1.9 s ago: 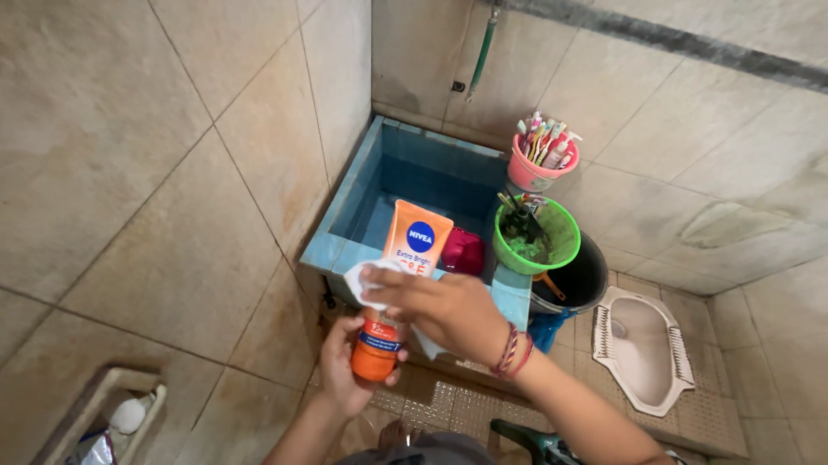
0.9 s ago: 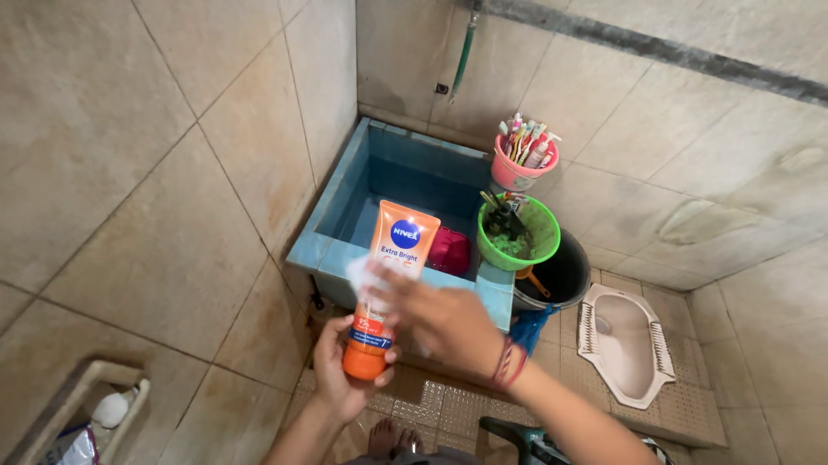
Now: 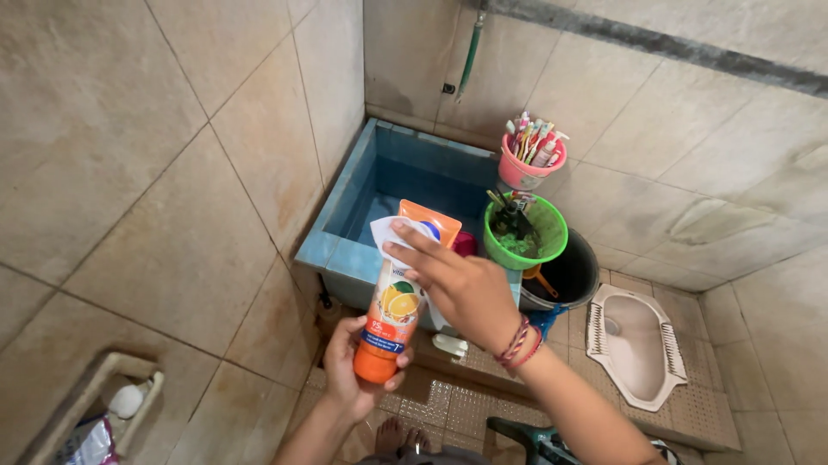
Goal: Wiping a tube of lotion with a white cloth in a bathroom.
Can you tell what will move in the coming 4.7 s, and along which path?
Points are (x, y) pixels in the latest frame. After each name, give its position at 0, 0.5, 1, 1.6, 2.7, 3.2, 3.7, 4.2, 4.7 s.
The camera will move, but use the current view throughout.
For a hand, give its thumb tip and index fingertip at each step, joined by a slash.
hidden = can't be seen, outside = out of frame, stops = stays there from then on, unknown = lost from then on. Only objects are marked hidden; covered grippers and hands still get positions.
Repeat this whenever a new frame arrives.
orange Nivea lotion tube: (401, 292) (437, 300) (479, 303) (472, 293) (458, 294) (435, 292) (422, 293) (459, 300) (535, 333)
white cloth: (401, 243) (463, 229) (506, 232) (526, 230) (481, 249) (460, 245) (460, 228) (518, 240) (626, 298)
left hand: (361, 316)/(399, 320) (397, 317)/(433, 326) (449, 318)/(466, 316) (441, 313)/(464, 321) (429, 311)/(455, 325) (409, 309)/(442, 308) (395, 313)/(428, 307) (430, 316)/(459, 327) (502, 334)/(523, 354)
right hand: (414, 276)/(388, 245) (475, 258)/(453, 226) (507, 266)/(496, 229) (521, 263)/(513, 228) (493, 289)/(473, 251) (483, 283)/(450, 250) (470, 261)/(448, 229) (517, 275)/(502, 239) (614, 334)/(610, 293)

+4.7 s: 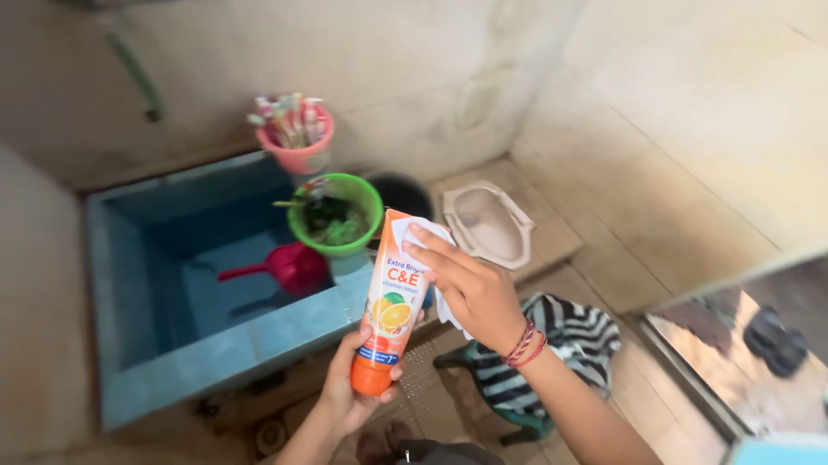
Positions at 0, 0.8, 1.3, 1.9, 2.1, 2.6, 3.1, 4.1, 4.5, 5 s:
orange Nivea lotion tube: (395, 302) (449, 303) (375, 303) (309, 333) (287, 340) (282, 342) (291, 337) (293, 330) (285, 329) (285, 324)
white cloth: (426, 242) (477, 264) (368, 256) (259, 261) (232, 312) (240, 327) (249, 290) (246, 264) (252, 263) (255, 265)
left hand: (365, 328)/(398, 326) (420, 318)/(449, 330) (350, 328)/(382, 333) (285, 369)/(322, 357) (265, 378)/(304, 365) (260, 380)/(297, 363) (271, 377)/(308, 364) (268, 369)/(309, 358) (260, 366)/(302, 354) (263, 364)/(305, 354)
right hand: (438, 277)/(408, 249) (494, 302)/(471, 269) (402, 285)/(361, 265) (294, 291)/(246, 271) (266, 355)/(219, 325) (298, 338)/(231, 344) (316, 305)/(242, 306) (303, 285)/(232, 272) (301, 283)/(235, 279) (313, 285)/(241, 278)

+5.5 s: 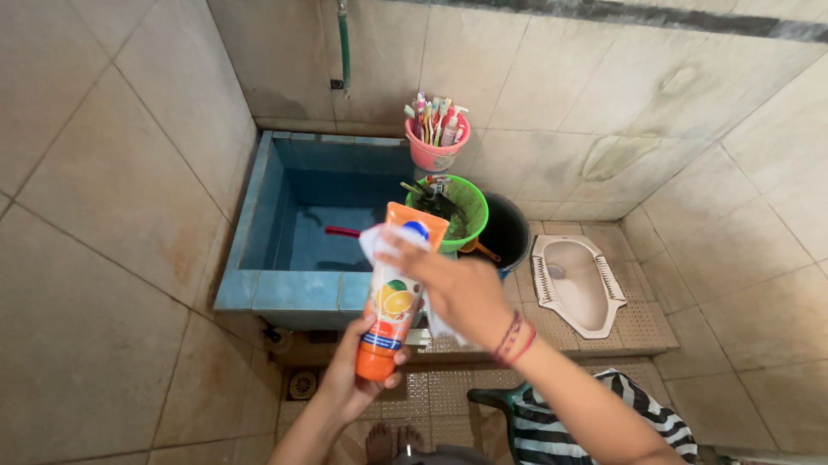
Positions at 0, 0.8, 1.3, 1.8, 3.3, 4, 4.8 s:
orange Nivea lotion tube: (396, 292) (399, 296) (404, 296) (399, 287) (399, 272) (393, 270) (382, 268)
white cloth: (391, 247) (383, 272) (384, 299) (375, 300) (384, 291) (374, 308) (369, 325)
left hand: (369, 315)/(399, 317) (363, 315)/(400, 320) (346, 308)/(403, 323) (337, 308)/(399, 317) (372, 322)/(395, 296) (329, 310)/(390, 304) (312, 309)/(369, 279)
right hand: (433, 275)/(382, 254) (426, 294)/(380, 283) (418, 316)/(374, 308) (426, 319)/(374, 312) (439, 313)/(381, 302) (412, 325)/(366, 319) (412, 350)/(364, 340)

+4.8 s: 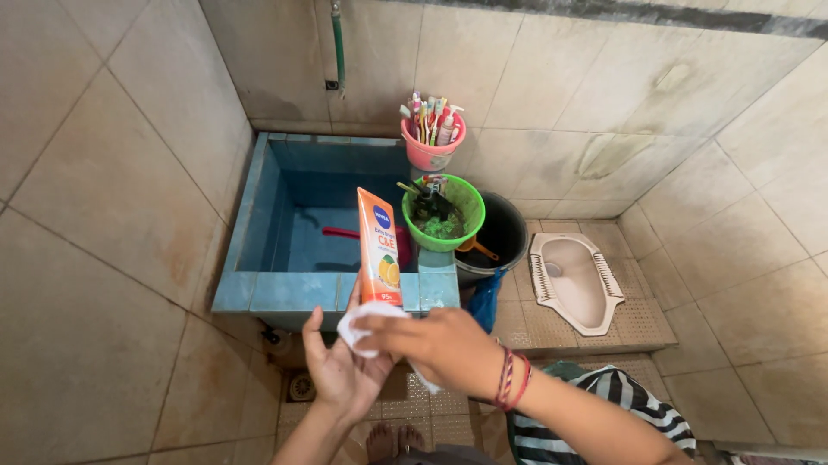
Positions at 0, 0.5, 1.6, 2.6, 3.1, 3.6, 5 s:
orange Nivea lotion tube: (382, 271) (382, 273) (394, 284) (400, 293) (396, 297) (393, 298) (391, 290)
white cloth: (369, 328) (370, 335) (375, 330) (387, 262) (405, 232) (414, 231) (415, 233)
left hand: (312, 312)/(369, 282) (315, 312)/(366, 283) (336, 304)/(392, 303) (361, 307)/(403, 316) (359, 310)/(403, 319) (358, 309)/(407, 311) (358, 304)/(403, 301)
right hand: (412, 353)/(364, 343) (420, 359)/(368, 356) (411, 357)/(369, 347) (428, 293)/(375, 268) (442, 276)/(396, 245) (442, 271)/(400, 239) (444, 267)/(397, 237)

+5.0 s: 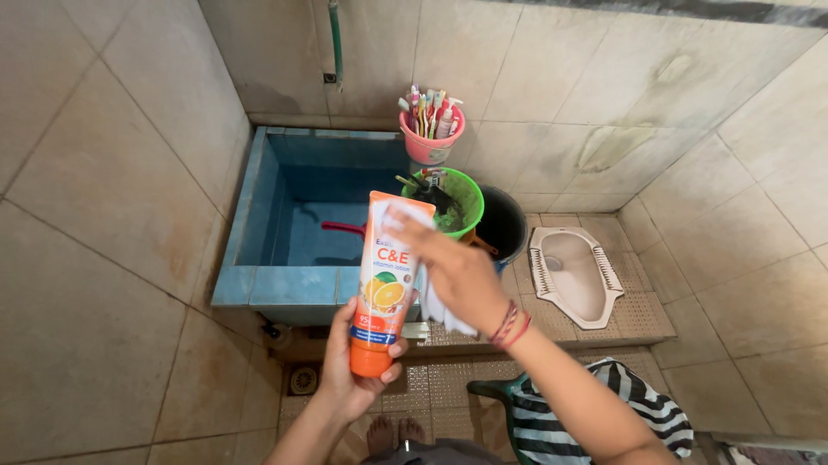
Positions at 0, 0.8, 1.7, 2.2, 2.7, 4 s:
white cloth: (408, 226) (384, 239) (369, 274) (380, 250) (398, 232) (388, 261)
left hand: (352, 298)/(398, 294) (350, 298)/(394, 304) (344, 301)/(384, 310) (343, 300)/(385, 306) (351, 299)/(399, 303) (356, 305)/(393, 306)
right hand: (438, 260)/(388, 231) (435, 269)/(379, 245) (421, 295)/(362, 281) (428, 279)/(373, 259) (436, 267)/(387, 239) (435, 283)/(384, 268)

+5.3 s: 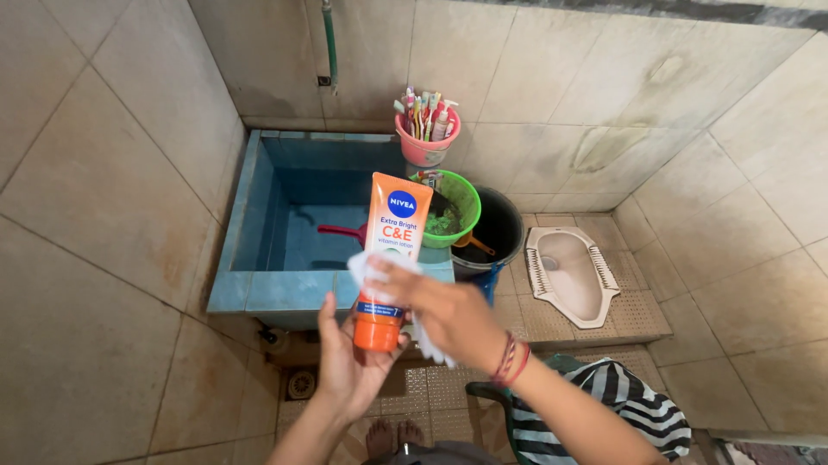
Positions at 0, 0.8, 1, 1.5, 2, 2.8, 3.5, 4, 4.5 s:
orange Nivea lotion tube: (389, 258) (386, 260) (387, 256) (393, 256) (389, 258) (375, 258) (374, 257) (370, 258) (366, 257)
white cloth: (378, 274) (367, 307) (380, 275) (380, 275) (377, 286) (366, 331) (370, 313) (367, 336) (363, 338)
left hand: (325, 295)/(384, 296) (316, 300)/(376, 287) (320, 297)/(381, 294) (326, 295)/(386, 292) (323, 296)/(378, 295) (319, 297)/(383, 295) (341, 300)/(375, 286) (329, 293)/(391, 279) (334, 293)/(382, 276)
right hand: (427, 302)/(372, 289) (413, 329)/(371, 319) (420, 301)/(374, 284) (427, 302)/(376, 286) (420, 314)/(371, 300) (414, 352)/(359, 349) (415, 333)/(373, 328) (413, 353)/(365, 353) (413, 352)/(361, 355)

